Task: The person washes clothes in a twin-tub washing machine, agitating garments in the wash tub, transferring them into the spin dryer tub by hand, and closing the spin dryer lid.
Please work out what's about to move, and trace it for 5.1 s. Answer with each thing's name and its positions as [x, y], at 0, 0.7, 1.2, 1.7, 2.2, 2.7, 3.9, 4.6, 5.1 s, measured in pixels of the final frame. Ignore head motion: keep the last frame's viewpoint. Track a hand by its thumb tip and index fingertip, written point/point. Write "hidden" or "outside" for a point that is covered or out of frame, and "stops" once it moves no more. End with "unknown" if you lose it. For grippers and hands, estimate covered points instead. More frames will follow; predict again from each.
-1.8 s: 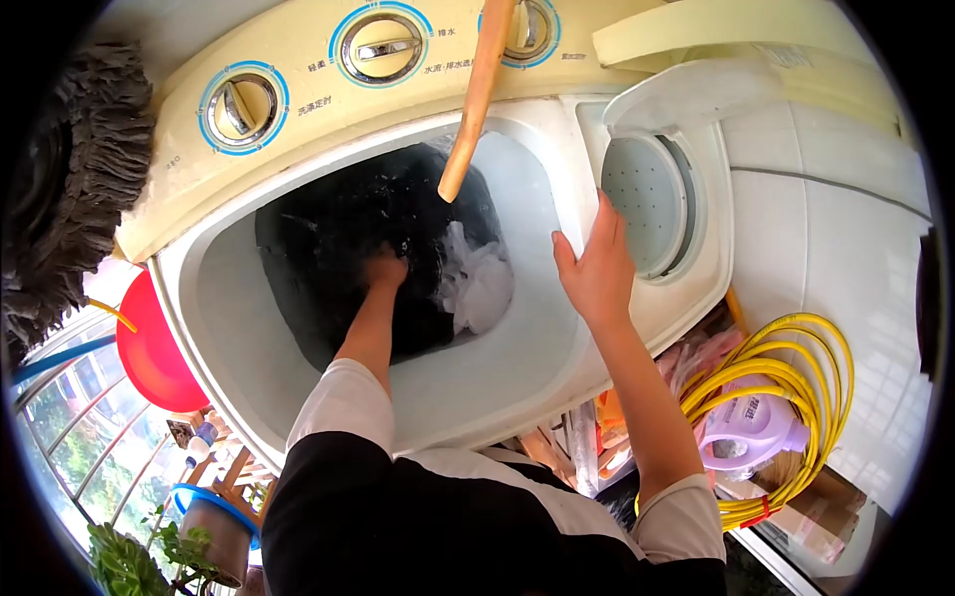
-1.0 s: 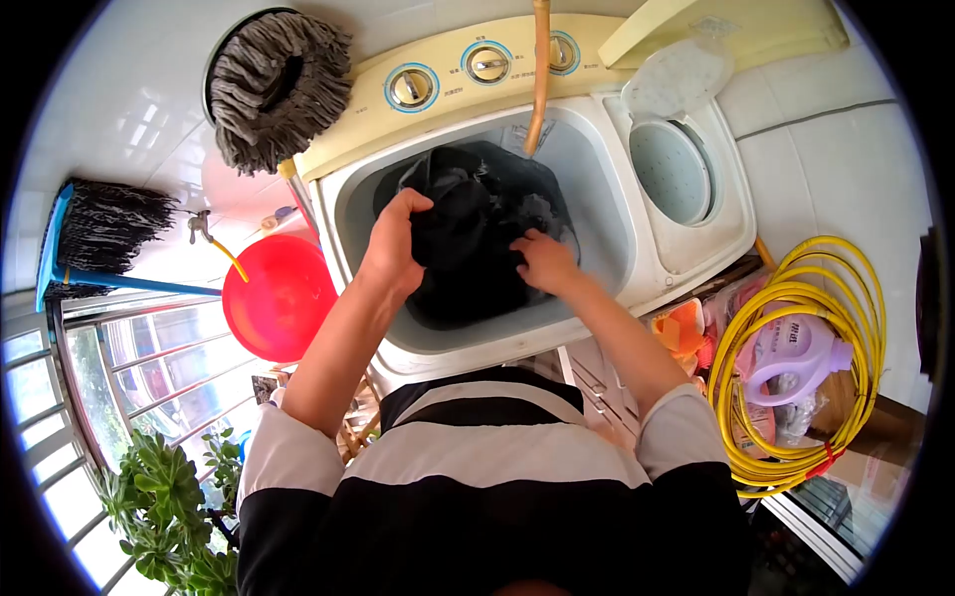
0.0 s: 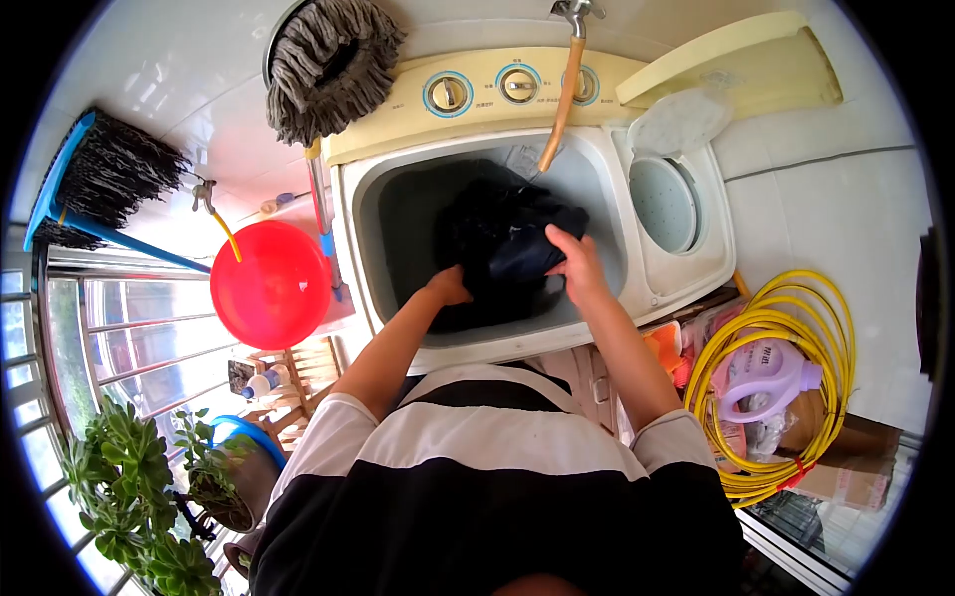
dark navy trousers: [510, 241] [566, 206] [512, 213] [530, 232] [588, 198] [527, 243] [480, 261] [666, 234] [542, 234]
left hand: [470, 301]/[461, 271] [484, 235]/[460, 237] [501, 163]/[501, 165] [473, 232]/[472, 230] [492, 234]/[513, 183] [495, 226]/[500, 209] [430, 286]/[426, 268] [515, 280]/[522, 244] [454, 227]/[450, 204]
right hand: [550, 227]/[543, 231] [651, 152]/[624, 152] [484, 265]/[514, 235] [571, 228]/[568, 211] [685, 196]/[669, 162] [564, 261]/[594, 238] [520, 271]/[543, 233] [754, 291]/[767, 213] [623, 292]/[642, 242]

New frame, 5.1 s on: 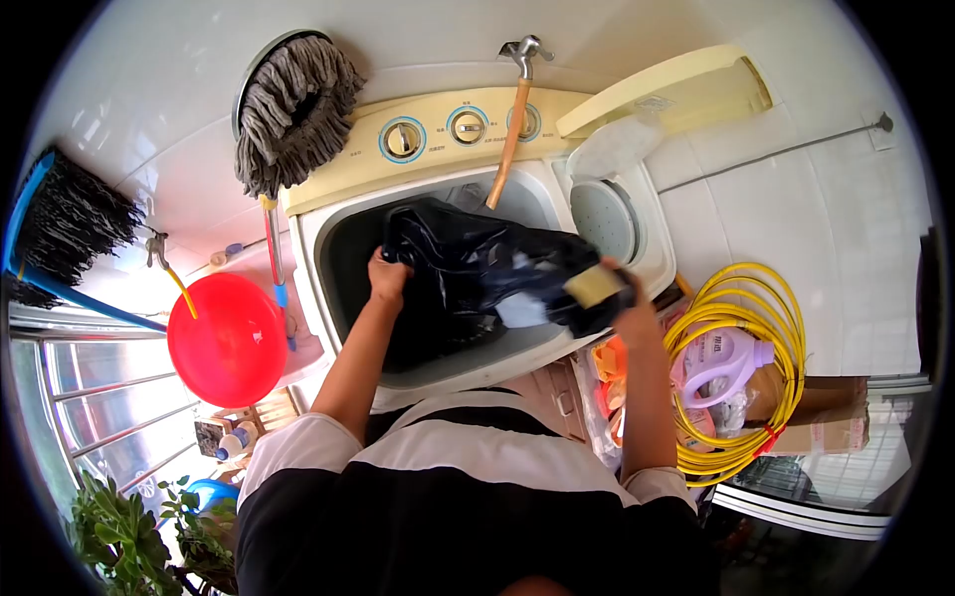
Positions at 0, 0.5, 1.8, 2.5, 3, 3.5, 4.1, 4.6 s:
dark navy trousers: [500, 268] [467, 286] [428, 297] [468, 259] [561, 235] [740, 170] [636, 201] [603, 204]
left hand: [412, 269]/[405, 246] [444, 293]/[457, 272] [339, 300]/[350, 294] [396, 336]/[369, 274] [520, 302]/[468, 247] [666, 241]/[620, 170] [509, 280]/[512, 262] [370, 329]/[377, 322]
right hand: [583, 312]/[595, 266] [464, 320]/[463, 235] [442, 325]/[421, 312] [522, 255]/[493, 199] [628, 260]/[610, 173] unknown

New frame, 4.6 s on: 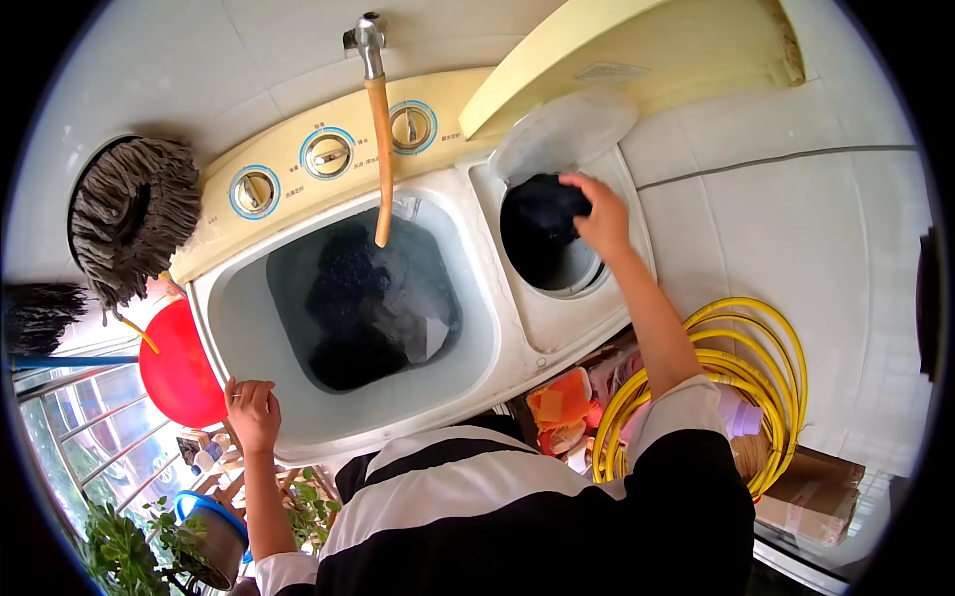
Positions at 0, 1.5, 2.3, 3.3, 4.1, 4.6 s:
dark navy trousers: [543, 221] hidden hidden [515, 226] stops
blue garment with colorful dots: [348, 279] [348, 279] [356, 267] [364, 383] [360, 393] [345, 372]
left hand: [264, 393]/[268, 386] [344, 356]/[345, 348] [367, 304]/[348, 282] [361, 387]/[364, 372] [355, 404]/[358, 389] [326, 354]/[323, 330]
right hand: [582, 215]/[563, 176] [487, 245]/[497, 216] [473, 268]/[487, 222] [378, 413]/[376, 379] [372, 411]/[382, 379] [360, 385]/[376, 363]

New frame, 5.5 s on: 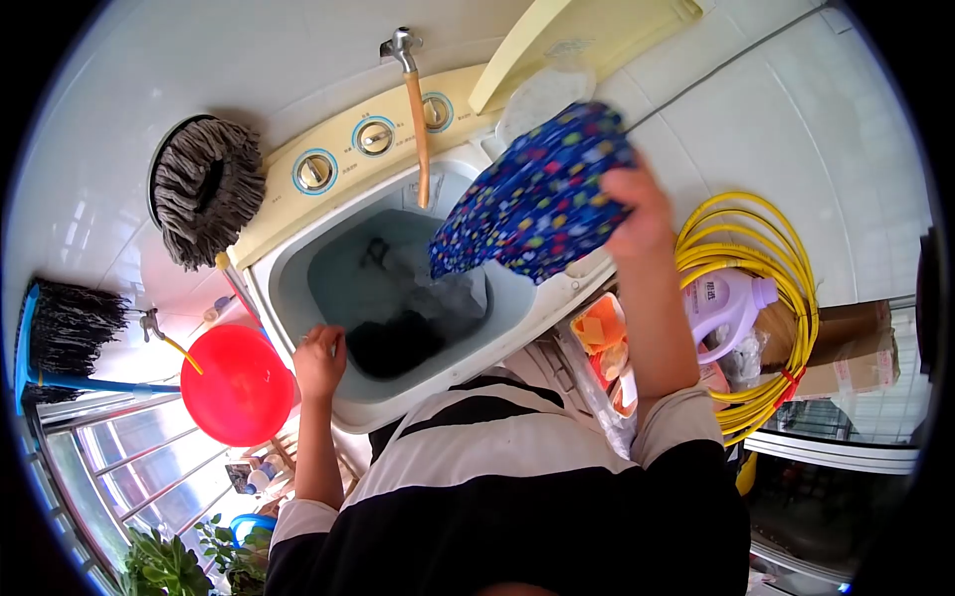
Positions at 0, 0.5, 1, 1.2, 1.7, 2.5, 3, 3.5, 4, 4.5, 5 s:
blue garment with colorful dots: [540, 197] [677, 108] [579, 196] [585, 176] [544, 210] stops
white garment: [448, 295] [448, 295] [448, 295] [448, 295] [448, 295] [447, 279] [443, 292] [421, 295] [424, 200] [403, 288] [394, 272]
left hand: [338, 337]/[338, 333] [339, 336]/[340, 333] [339, 334]/[341, 331] [340, 334]/[342, 331] [338, 332]/[340, 327] [453, 302]/[454, 297] [408, 316]/[406, 318] [407, 259]/[410, 272] [265, 147]/[315, 152] [316, 250]/[325, 252] [285, 229]/[266, 219]
right hand: [607, 180]/[574, 123] [814, 73]/[803, 58] [590, 163]/[594, 167] [596, 140]/[587, 146] [563, 198]/[564, 189] [499, 220]/[508, 180] [499, 219]/[508, 180] [470, 270]/[469, 257] [430, 294]/[435, 286] [474, 280]/[478, 277] [475, 215]/[474, 213]

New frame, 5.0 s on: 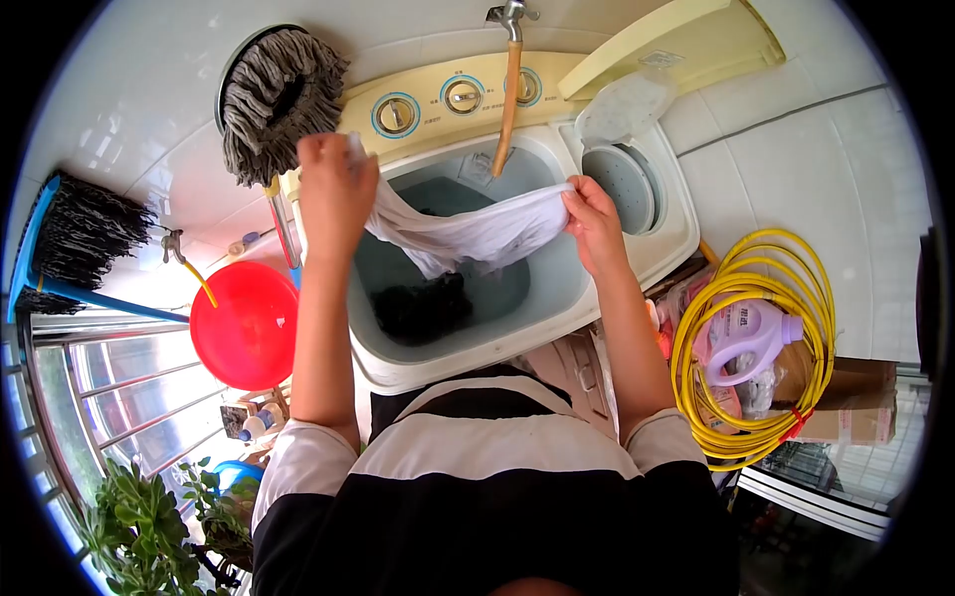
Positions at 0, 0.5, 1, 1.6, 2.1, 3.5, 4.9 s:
white garment: [466, 231] [510, 229] [488, 270] [480, 245] [532, 219] [632, 179] hidden
left hand: [368, 158]/[350, 143] [522, 260]/[502, 235] [474, 229]/[501, 234] [436, 203]/[444, 203] [450, 171]/[463, 164] [592, 194]/[589, 164] [422, 305]/[417, 293]
right hand: [566, 191]/[565, 189] [554, 180]/[552, 177] [539, 293]/[532, 285] [541, 236]/[526, 226] [630, 194]/[615, 181] [673, 211]/[657, 202] [561, 199]/[574, 166]

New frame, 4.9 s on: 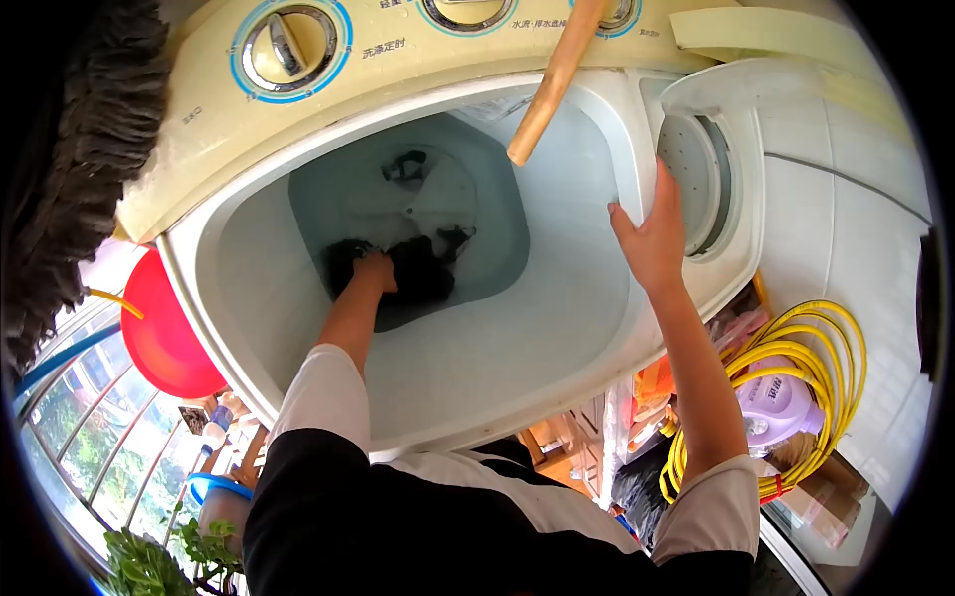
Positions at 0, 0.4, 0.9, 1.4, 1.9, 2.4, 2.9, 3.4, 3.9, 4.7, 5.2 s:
small black garment: [400, 274] [411, 289] [386, 293] [386, 293] [386, 293] [387, 283] [388, 272] [388, 287] [402, 272] [426, 219] [505, 225]
black and gray socks: [406, 167] [406, 167] [414, 175] [454, 242] [449, 274] [761, 220] [718, 200] [681, 186] [650, 175] stops
left hand: [388, 285]/[383, 263] [420, 275]/[416, 272] [439, 204]/[426, 172] [470, 266]/[460, 244] [466, 273]/[457, 267] [815, 317]/[809, 251] [385, 277]/[368, 242] [454, 306]/[448, 286] [383, 263]/[399, 250] outside [421, 435]/[440, 430]
right hand: [620, 205]/[656, 157] [623, 205]/[657, 156] [620, 207]/[655, 156] [623, 210]/[656, 157] [633, 214]/[671, 170] [630, 204]/[668, 169] [627, 210]/[662, 164] [626, 209]/[659, 159] [628, 214]/[664, 164] [387, 349]/[450, 237] [625, 268]/[580, 250]

